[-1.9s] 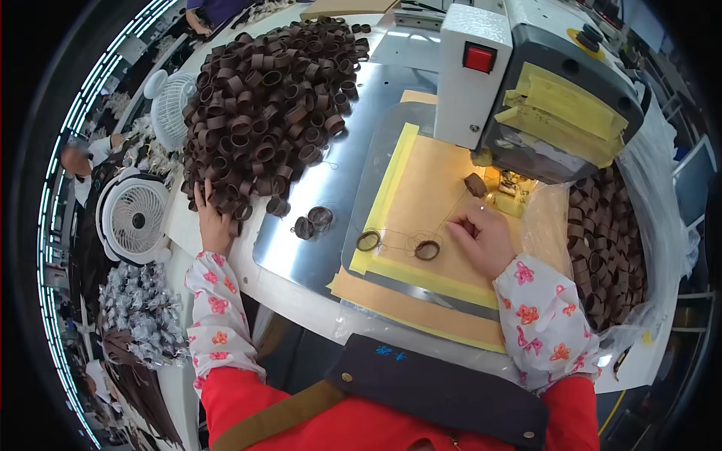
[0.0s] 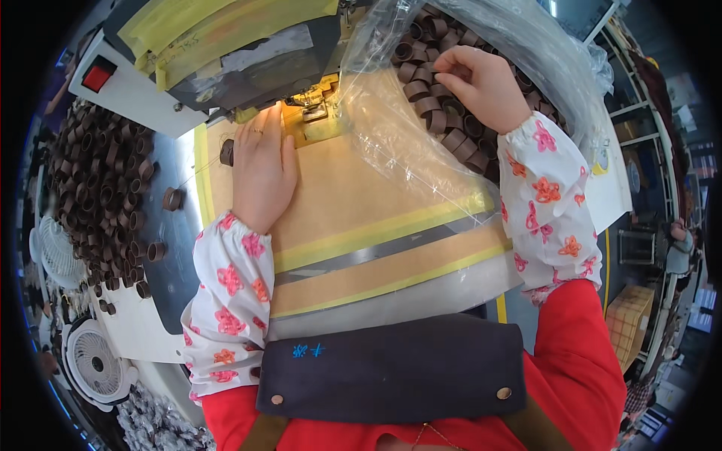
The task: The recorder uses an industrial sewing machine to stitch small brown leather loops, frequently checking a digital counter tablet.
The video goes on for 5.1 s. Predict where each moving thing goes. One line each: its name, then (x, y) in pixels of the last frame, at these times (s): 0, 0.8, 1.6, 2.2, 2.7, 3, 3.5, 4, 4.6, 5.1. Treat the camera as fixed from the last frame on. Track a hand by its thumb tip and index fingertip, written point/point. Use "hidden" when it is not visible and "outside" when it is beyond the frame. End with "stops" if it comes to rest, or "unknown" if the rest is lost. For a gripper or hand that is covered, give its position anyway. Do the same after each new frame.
brown leather loop: (229, 152) (202, 196) stops
brown leather loop: hidden (389, 72) (327, 123) (317, 118) (317, 115) (318, 114) (312, 120) (312, 116) (316, 119) (319, 122)
left hand: (283, 140)/(278, 112) (306, 139)/(307, 117) (320, 141)/(311, 125) (317, 125)/(303, 121) (318, 121)/(304, 120) (318, 121)/(303, 125) (309, 124)/(298, 126) (309, 132)/(296, 129) (302, 131)/(309, 136) (314, 134)/(308, 122)
right hand: (447, 75)/(445, 63) (412, 70)/(420, 69) (335, 136)/(339, 116) (330, 117)/(333, 113) (329, 113)/(335, 110) (331, 116)/(338, 110) (325, 120)/(335, 114) (323, 134)/(332, 124) (318, 169)/(306, 164) (333, 125)/(329, 116)

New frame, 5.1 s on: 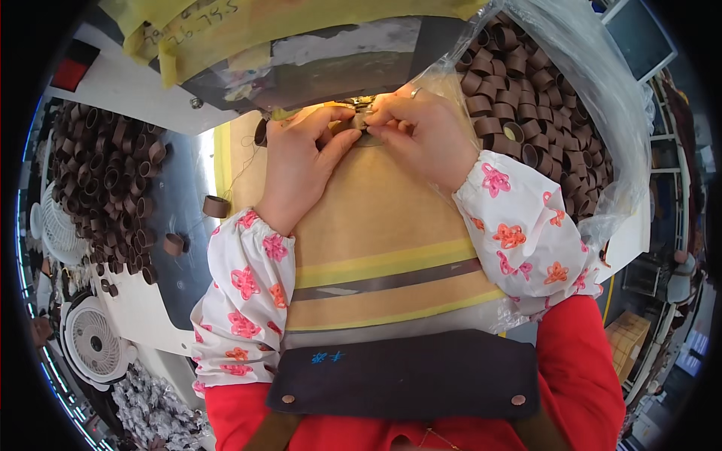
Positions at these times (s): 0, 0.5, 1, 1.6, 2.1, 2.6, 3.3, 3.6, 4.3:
brown leather loop: (262, 133) (262, 133) (262, 133) (262, 133) (262, 140) (223, 149) stops
brown leather loop: (360, 121) (358, 113) (360, 113) (358, 116) (330, 137) (301, 133) (261, 130) stops
left hand: (351, 134)/(345, 118) (353, 119)/(339, 119) (354, 119)/(337, 121) (352, 119)/(338, 118) (313, 144)/(297, 155) (325, 134)/(319, 107) (341, 129)/(342, 113) (351, 138)/(352, 124) (357, 126)/(343, 116)
right hand: (376, 127)/(372, 116) (377, 113)/(378, 109) (379, 115)/(384, 110) (373, 115)/(380, 110) (357, 143)/(363, 128) (483, 126)/(471, 110) (386, 127)/(377, 112) (382, 129)/(373, 121) (379, 123)/(378, 112)

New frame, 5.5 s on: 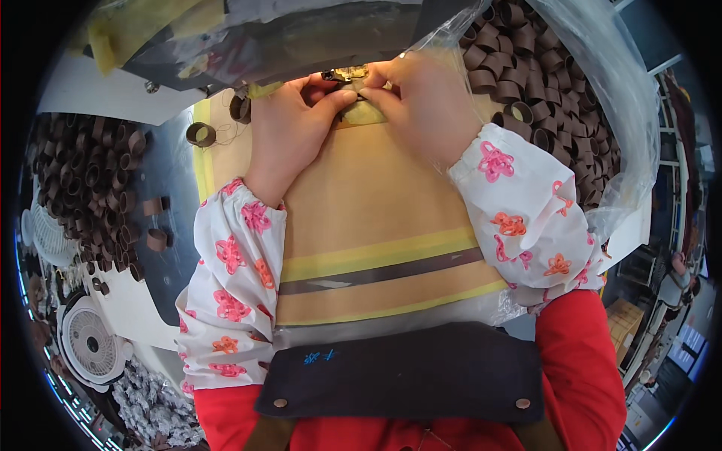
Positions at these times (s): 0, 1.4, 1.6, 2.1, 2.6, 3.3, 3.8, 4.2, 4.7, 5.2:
brown leather loop: (201, 134) (201, 134) (201, 134) (201, 134) (201, 134) (201, 134) (201, 134) (177, 132) stops
brown leather loop: (240, 108) (240, 108) (240, 108) hidden hidden hidden (266, 119) (240, 125) (212, 133) (212, 133)
brown leather loop: (351, 91) hidden (337, 105) (350, 89) (350, 92) (352, 92) (324, 113) (280, 124) hidden hidden
left hand: (346, 94)/(329, 90) (334, 121)/(319, 131) (331, 116)/(324, 115) (344, 99)/(329, 91) (341, 95)/(321, 100) (341, 95)/(323, 101) (304, 129)/(287, 142) (269, 130)/(265, 104) (320, 103)/(312, 87) (358, 115)/(334, 107)
right hand: (372, 93)/(380, 88) (353, 167)/(342, 157) (370, 115)/(358, 106) (375, 93)/(375, 88) (371, 92)/(374, 87) (372, 93)/(375, 86) (385, 101)/(391, 89) (480, 68)/(477, 59) (376, 97)/(385, 102) (377, 92)/(386, 95)

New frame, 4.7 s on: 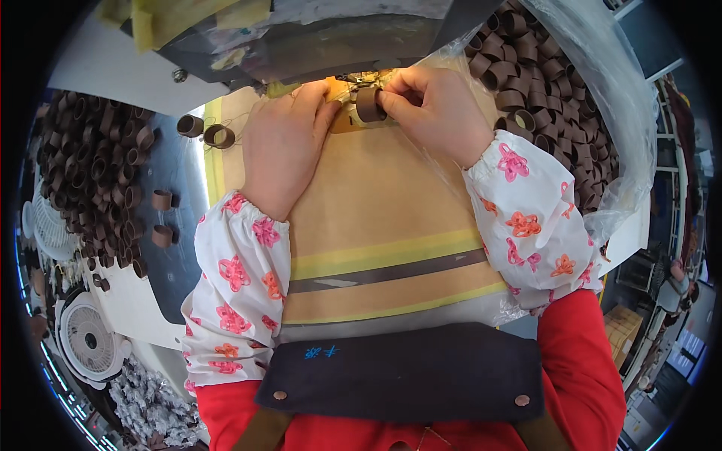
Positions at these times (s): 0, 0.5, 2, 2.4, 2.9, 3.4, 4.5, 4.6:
brown leather loop: (370, 104) (369, 95) (360, 93) (358, 91) (365, 93) (351, 130) (359, 92) (360, 91)
left hand: (331, 104)/(322, 89) (367, 117)/(344, 109) (356, 99)/(334, 95) (351, 98)/(334, 95) (353, 97)/(331, 97) (361, 145)/(340, 136) (354, 104)/(338, 95) (354, 103)/(337, 95)
right hand: (385, 100)/(393, 105) (386, 95)/(394, 98) (379, 93)/(385, 89) (374, 95)/(379, 90) (374, 95)/(382, 88) (375, 131)/(375, 124) (379, 98)/(374, 89) (379, 97)/(375, 89)

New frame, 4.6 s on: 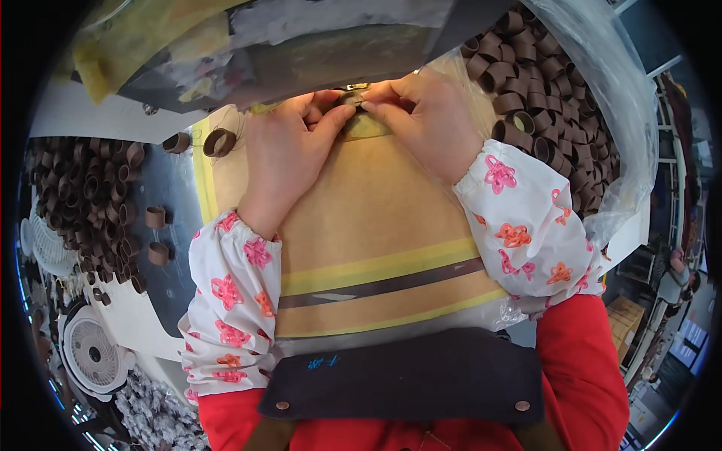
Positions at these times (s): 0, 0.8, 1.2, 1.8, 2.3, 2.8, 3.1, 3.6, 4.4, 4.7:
brown leather loop: (219, 142) (219, 142) (219, 142) (224, 143) (205, 183) stops
brown leather loop: (352, 100) (358, 103) (352, 106) (327, 134) (286, 134) (242, 136) stops
left hand: (347, 112)/(330, 103) (346, 105)/(332, 102) (339, 107)/(325, 102) (305, 140)/(290, 155) (315, 139)/(310, 99) (333, 110)/(325, 99) (339, 109)/(331, 98) (342, 119)/(333, 119) (353, 129)/(342, 113) (353, 123)/(340, 109)
right hand: (372, 105)/(368, 96) (368, 105)/(379, 96) (362, 104)/(376, 97) (337, 145)/(350, 125) (492, 70)/(492, 54) (474, 63)/(466, 45) (481, 47)/(482, 44) (488, 60)/(502, 59) (377, 124)/(377, 112) (380, 122)/(380, 115)

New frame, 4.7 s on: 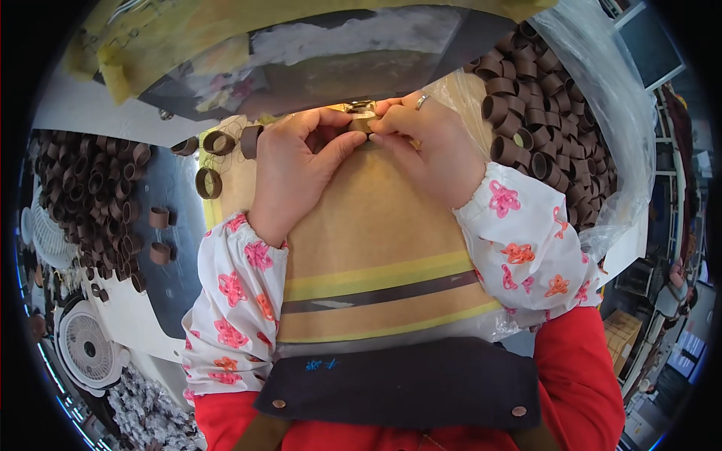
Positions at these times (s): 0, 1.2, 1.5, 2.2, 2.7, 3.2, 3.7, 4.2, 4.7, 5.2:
brown leather loop: (252, 141) (252, 141) (252, 141) (252, 141) (252, 141) (252, 141) hidden hidden hidden (266, 131)
brown leather loop: (361, 126) (349, 116) (349, 114) (357, 159) (357, 144) (357, 129) (358, 113) (358, 115) (348, 115) (342, 116)
left hand: (356, 135)/(344, 121) (346, 121)/(324, 123) (343, 122)/(324, 119) (357, 171)/(332, 157) (365, 139)/(361, 135) (349, 141)/(339, 126) (348, 119)/(320, 129) (349, 118)/(305, 140) (346, 118)/(322, 129) (339, 129)/(318, 136)
right hand: (382, 135)/(383, 128) (369, 115)/(380, 110) (368, 116)/(377, 109) (376, 161)/(384, 147) (359, 195)/(351, 185) (379, 138)/(369, 126) (378, 119)/(385, 114) (380, 116)/(391, 112) (373, 118)/(380, 115) (349, 128)/(366, 113)

